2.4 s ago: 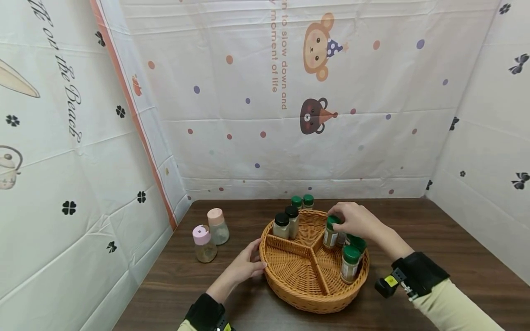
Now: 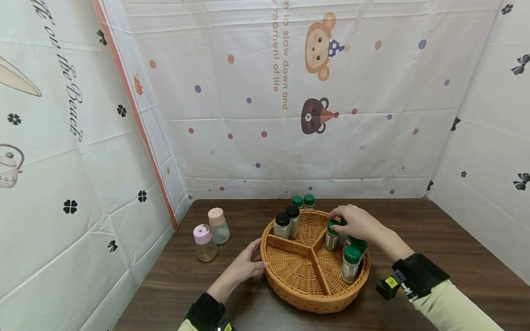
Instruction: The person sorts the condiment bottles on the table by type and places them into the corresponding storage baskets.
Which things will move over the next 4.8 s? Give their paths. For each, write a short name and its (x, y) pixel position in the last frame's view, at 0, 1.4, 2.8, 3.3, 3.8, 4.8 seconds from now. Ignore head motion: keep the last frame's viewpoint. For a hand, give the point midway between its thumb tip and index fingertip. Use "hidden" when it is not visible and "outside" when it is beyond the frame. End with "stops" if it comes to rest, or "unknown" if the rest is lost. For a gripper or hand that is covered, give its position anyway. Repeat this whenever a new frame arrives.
right hand: (332, 225) (323, 207) (306, 199) (309, 201) (309, 200) (314, 188)

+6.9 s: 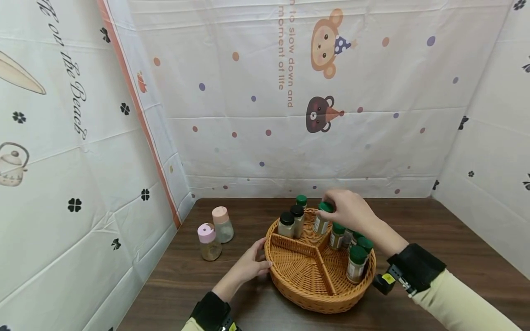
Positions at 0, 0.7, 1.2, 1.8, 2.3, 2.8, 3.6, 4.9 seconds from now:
green-capped spice bottle: (323, 219) (346, 237) (345, 246) stops
right hand: (325, 212) (347, 225) (348, 231) (348, 236) (349, 214) (347, 213) (338, 210) (326, 213)

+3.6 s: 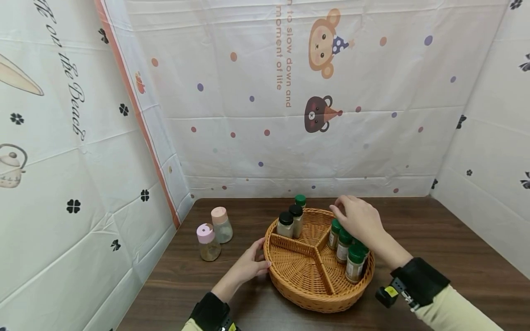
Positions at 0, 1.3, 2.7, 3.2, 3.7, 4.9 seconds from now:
right hand: (337, 210) (324, 212) (310, 207) (309, 198) (307, 191) (303, 201)

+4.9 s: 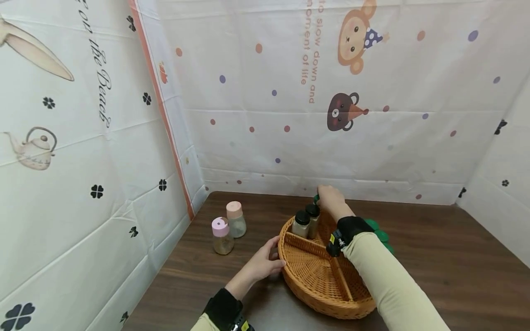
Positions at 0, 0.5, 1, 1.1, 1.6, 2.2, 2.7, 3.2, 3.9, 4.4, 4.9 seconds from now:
green-capped spice bottle: (316, 200) (322, 197) (331, 195) (333, 195) (339, 194) (343, 201) (342, 209) (348, 220) (354, 236) (360, 250) (361, 258)
right hand: (320, 201) (325, 193) (335, 188) (337, 187) (342, 185) (345, 191) (343, 199) (349, 209) (356, 226) (359, 240) (359, 249)

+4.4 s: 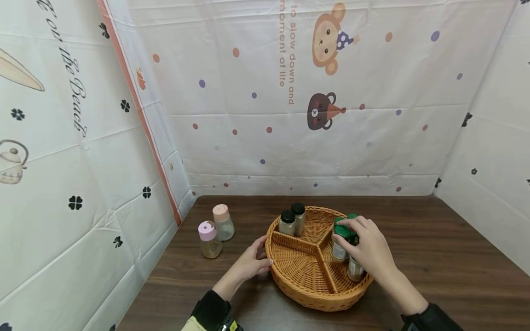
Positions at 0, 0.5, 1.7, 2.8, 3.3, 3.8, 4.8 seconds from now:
green-capped spice bottle: (340, 244) (341, 251) (342, 255) (340, 253) hidden hidden (342, 253)
right hand: (340, 234) (340, 243) (343, 246) (333, 245) (321, 245) (305, 243) (275, 240)

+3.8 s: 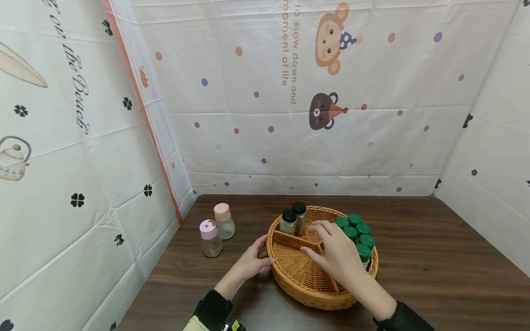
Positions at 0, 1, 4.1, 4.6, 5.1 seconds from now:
glass jar with lilac lid: (210, 238) (210, 238) (212, 240) (214, 237) (221, 233)
right hand: (307, 243) (277, 239) (206, 231) (210, 225) (218, 218)

